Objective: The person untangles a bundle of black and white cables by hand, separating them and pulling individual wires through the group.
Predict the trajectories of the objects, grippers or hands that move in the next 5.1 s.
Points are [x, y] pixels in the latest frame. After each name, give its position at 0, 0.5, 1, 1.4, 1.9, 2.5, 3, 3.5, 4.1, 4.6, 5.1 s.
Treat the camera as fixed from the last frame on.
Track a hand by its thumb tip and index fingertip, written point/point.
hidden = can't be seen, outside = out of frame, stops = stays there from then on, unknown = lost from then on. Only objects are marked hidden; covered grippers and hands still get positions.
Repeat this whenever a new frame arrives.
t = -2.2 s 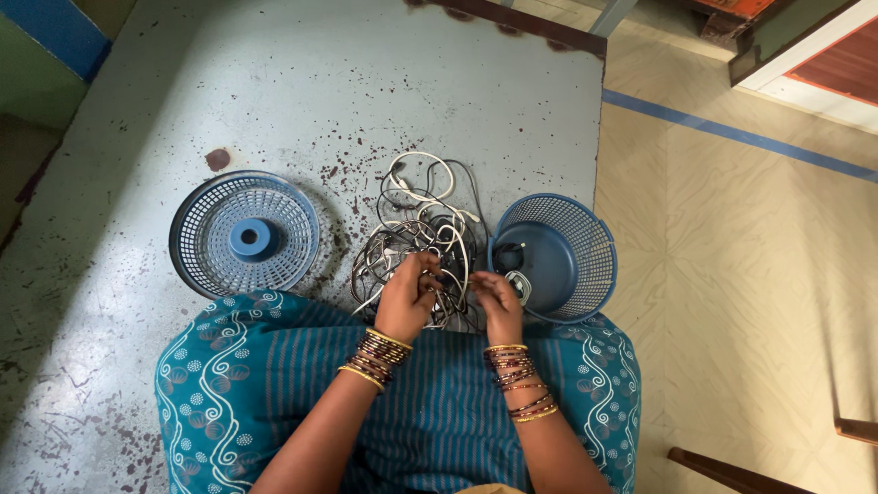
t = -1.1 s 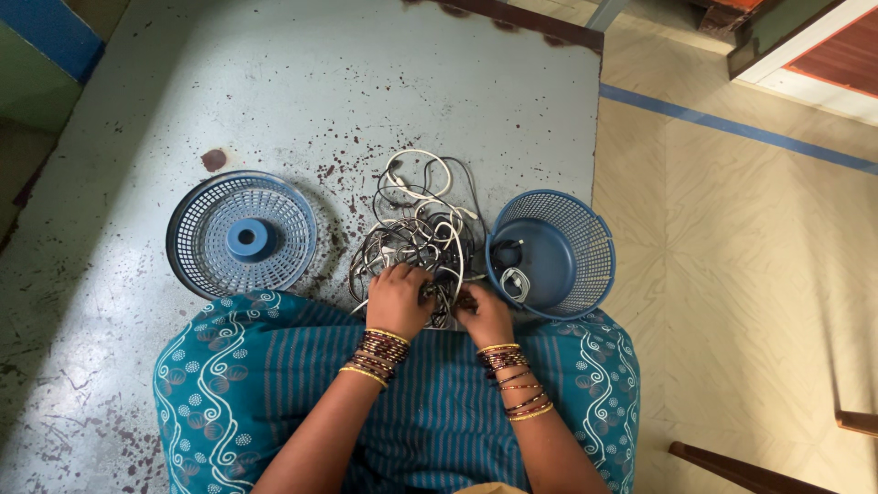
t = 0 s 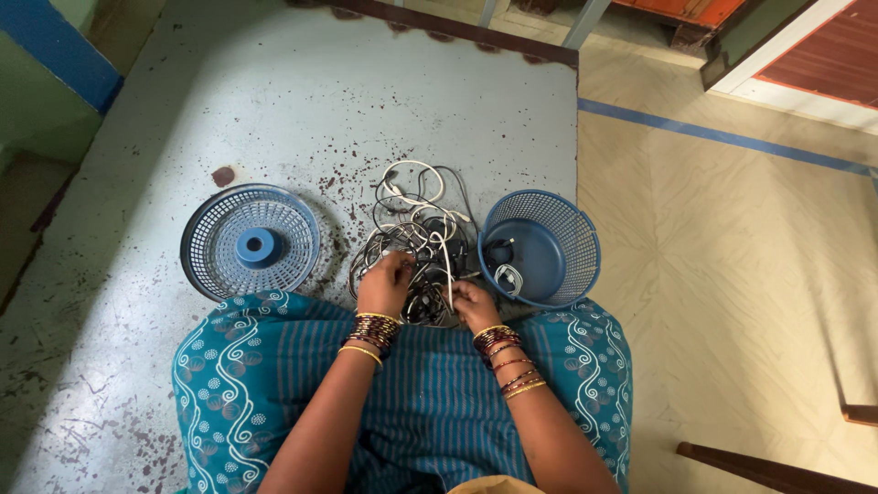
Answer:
thin black cable with plug: hidden hidden hidden hidden hidden hidden hidden hidden [464, 292] [445, 283] hidden
left hand: [408, 271]/[409, 261] [434, 291]/[436, 281] [420, 279]/[418, 275] [395, 271]/[403, 255] [448, 299]/[443, 287] [431, 293]/[426, 285] [425, 274]/[421, 270] [410, 259]/[423, 252] [449, 306]/[453, 294] [431, 273]/[435, 268] [450, 299]/[449, 265]
right hand: [449, 296]/[445, 294] [463, 285]/[459, 288] [474, 280]/[469, 280] [468, 290]/[461, 278] [464, 290]/[461, 271] [459, 293]/[457, 274] [476, 286]/[470, 275] [461, 282]/[466, 278] [501, 275]/[493, 281] [456, 297]/[455, 282] [464, 283]/[459, 286]

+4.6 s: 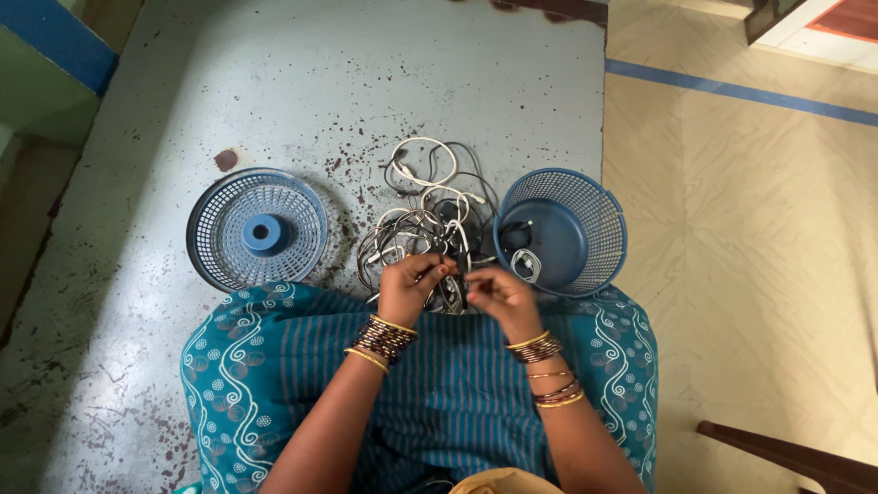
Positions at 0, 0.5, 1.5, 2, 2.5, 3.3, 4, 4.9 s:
thin black cable with plug: [461, 279] hidden hidden [400, 318] [475, 352] [449, 342] [503, 318] [517, 385]
left hand: [446, 268]/[451, 262] [466, 298]/[466, 261] [433, 276]/[441, 259] [459, 324]/[476, 317] [469, 375]/[458, 362] [455, 296]/[461, 303] [496, 323]/[485, 324] [496, 329]/[504, 306]
right hand: [472, 294]/[471, 277] [481, 280]/[476, 282] [458, 312]/[457, 305] [465, 293]/[467, 265] [464, 287]/[466, 276] [454, 369]/[449, 366] [515, 301]/[508, 304] [556, 398]/[558, 389]

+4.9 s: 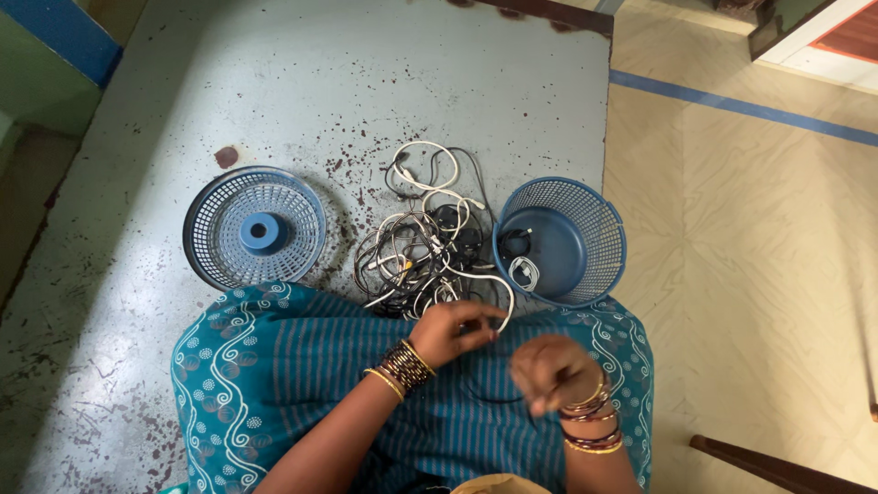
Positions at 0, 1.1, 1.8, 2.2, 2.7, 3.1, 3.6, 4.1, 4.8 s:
tangled bundle of black and white cables: [424, 243] [414, 247] [423, 253] [423, 254] [418, 251] [418, 251] [413, 251] [419, 255] [411, 259]
thin black cable with plug: [510, 395] [546, 333] [544, 396] [531, 395] [522, 386] [504, 364] [492, 369] [489, 363] [476, 363]
left hand: [491, 337]/[499, 314] [468, 324]/[463, 300] [479, 327]/[467, 324] [438, 288]/[441, 280] [465, 323]/[466, 312] [468, 337]/[462, 334] [448, 310]/[440, 298] [409, 270]/[412, 265] [434, 276]/[429, 270]
right hand: [550, 410]/[552, 400] [528, 307]/[514, 296] [552, 320]/[548, 321] [527, 326]/[525, 311] [513, 322]/[507, 308] [533, 292]/[522, 288] [481, 333]/[490, 306] [503, 307]/[508, 294] [470, 286]/[472, 269]

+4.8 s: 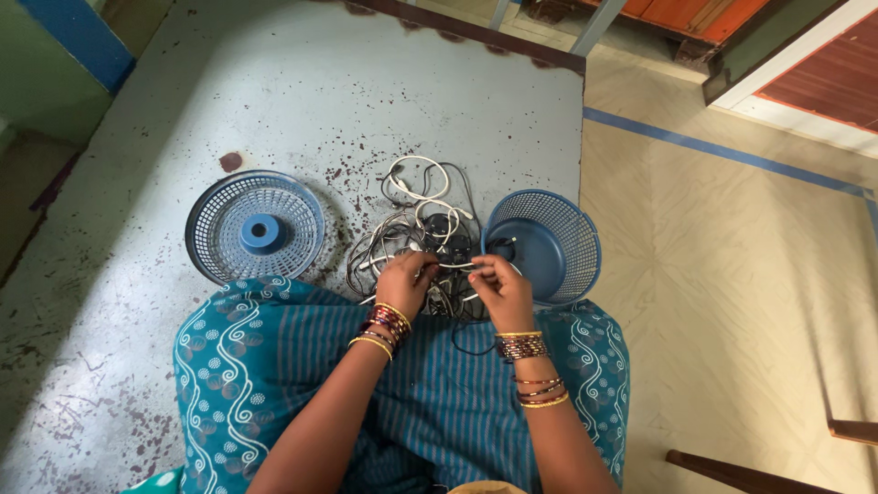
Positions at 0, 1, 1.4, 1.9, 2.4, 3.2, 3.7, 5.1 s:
tangled bundle of black and white cables: [416, 251] [423, 227] [417, 229] [414, 230] [415, 229] [416, 229] [413, 231] [420, 239]
thin black cable with plug: [475, 347] [436, 260] [462, 261] [496, 263] [531, 265] [500, 242] [468, 253] [488, 255]
left hand: [436, 268]/[432, 263] [432, 256]/[447, 242] [449, 282]/[457, 281] [432, 261]/[445, 259] [463, 295]/[467, 294] [458, 281]/[459, 285] [426, 259]/[426, 258] [440, 304]/[440, 286]
right hand: [470, 276]/[472, 261] [438, 292]/[438, 260] [474, 286]/[467, 285] [434, 311]/[429, 300] [520, 272]/[513, 260] [513, 268]/[499, 272] [423, 292]/[424, 282] [466, 260]/[462, 262]

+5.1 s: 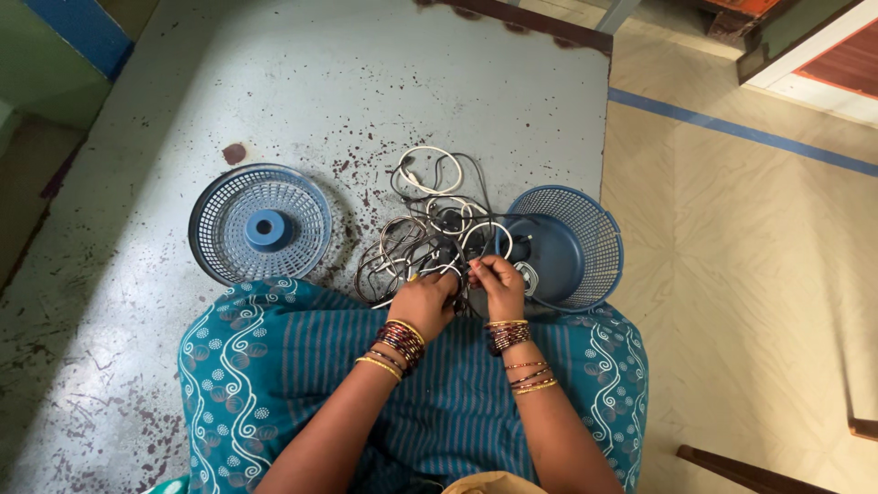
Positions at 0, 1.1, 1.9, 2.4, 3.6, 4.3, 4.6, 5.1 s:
thin black cable with plug: [499, 258] [504, 232] [499, 248] [497, 247] [544, 323] [558, 344] [527, 339] [572, 321]
left hand: [449, 310]/[449, 292] [464, 318]/[465, 302] [467, 295]/[460, 290] [472, 307]/[478, 294] [470, 317]/[466, 259] [415, 290]/[409, 262] [435, 301]/[428, 267] [461, 311]/[457, 302]
right hand: [477, 263]/[473, 265] [493, 250]/[490, 248] [498, 262]/[492, 261] [494, 264]/[490, 264] [582, 314]/[572, 330] [584, 320]/[568, 321] [533, 330]/[521, 331] [621, 313]/[614, 303]

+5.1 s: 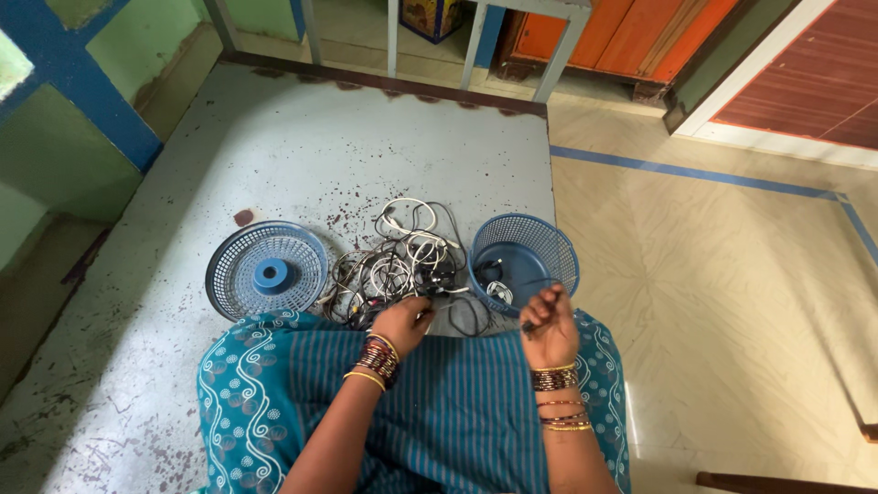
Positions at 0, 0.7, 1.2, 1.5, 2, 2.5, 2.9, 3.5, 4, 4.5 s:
thin black cable with plug: [524, 309] [455, 316] [452, 305] [451, 312] [426, 290] [452, 335] [477, 370] [492, 391] [493, 401] [494, 402]
left hand: [432, 314]/[430, 308] [393, 274]/[381, 284] [450, 325]/[448, 315] [448, 329]/[450, 318] [413, 289]/[420, 290] [442, 328]/[450, 331] [462, 366]/[469, 348] [475, 394]/[488, 375] [473, 405]/[494, 387] [474, 406]/[494, 388]
right hand: [562, 296]/[556, 289] [459, 308]/[449, 297] [466, 297]/[464, 299] [467, 290]/[466, 294] [457, 309]/[460, 320] [462, 353]/[468, 332] [486, 394]/[499, 373] [502, 416]/[513, 396] [498, 417]/[511, 408] [496, 417]/[512, 410]

